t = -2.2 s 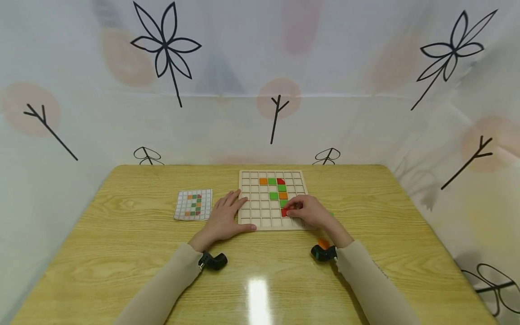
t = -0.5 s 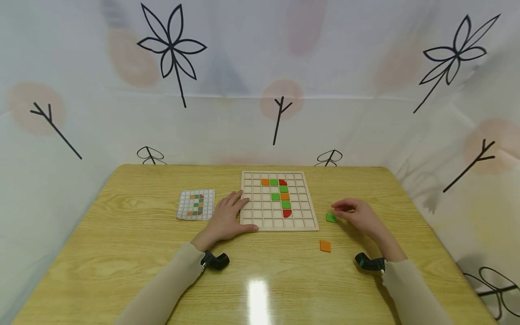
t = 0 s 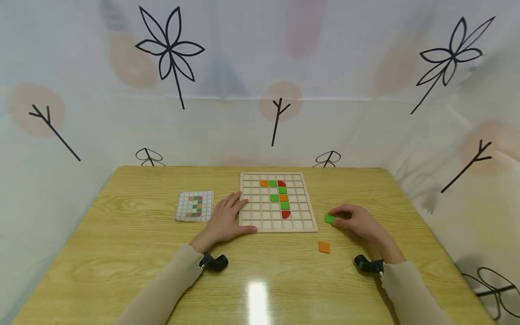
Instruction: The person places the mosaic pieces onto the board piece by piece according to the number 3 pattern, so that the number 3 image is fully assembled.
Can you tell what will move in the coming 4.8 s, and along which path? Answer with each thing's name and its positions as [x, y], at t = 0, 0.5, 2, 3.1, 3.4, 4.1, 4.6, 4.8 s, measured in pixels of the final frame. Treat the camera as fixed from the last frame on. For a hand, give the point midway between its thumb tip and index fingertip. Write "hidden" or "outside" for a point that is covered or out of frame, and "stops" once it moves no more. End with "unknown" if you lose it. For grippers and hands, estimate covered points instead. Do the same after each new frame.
green square mosaic tile: [330, 218] [328, 217] [330, 217] [295, 211] [284, 213] [278, 215] stops
right hand: [338, 219] [333, 219] [336, 218] [301, 213] [290, 215] [284, 217] stops

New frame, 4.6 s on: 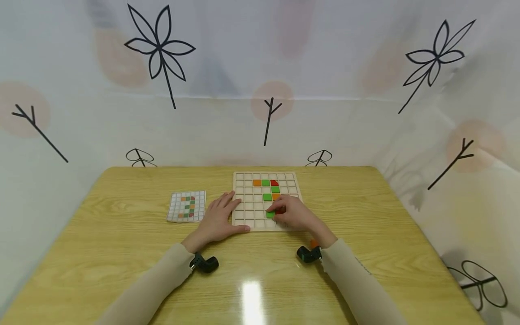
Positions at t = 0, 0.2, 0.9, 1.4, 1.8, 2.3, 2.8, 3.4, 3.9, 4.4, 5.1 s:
right hand: [277, 216] [276, 217] [278, 216] [297, 211] [314, 217] [326, 226] [325, 237] [323, 246] [322, 247] [321, 246] [322, 239]

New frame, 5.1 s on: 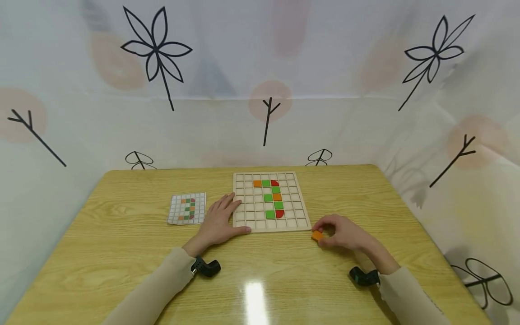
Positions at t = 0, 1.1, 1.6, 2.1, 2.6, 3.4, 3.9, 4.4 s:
orange square mosaic tile: [318, 236] [306, 217] [289, 213] [271, 213] [262, 215] [261, 215] [260, 215] hidden
right hand: [323, 238] [312, 219] [295, 215] [279, 215] [269, 216] stops

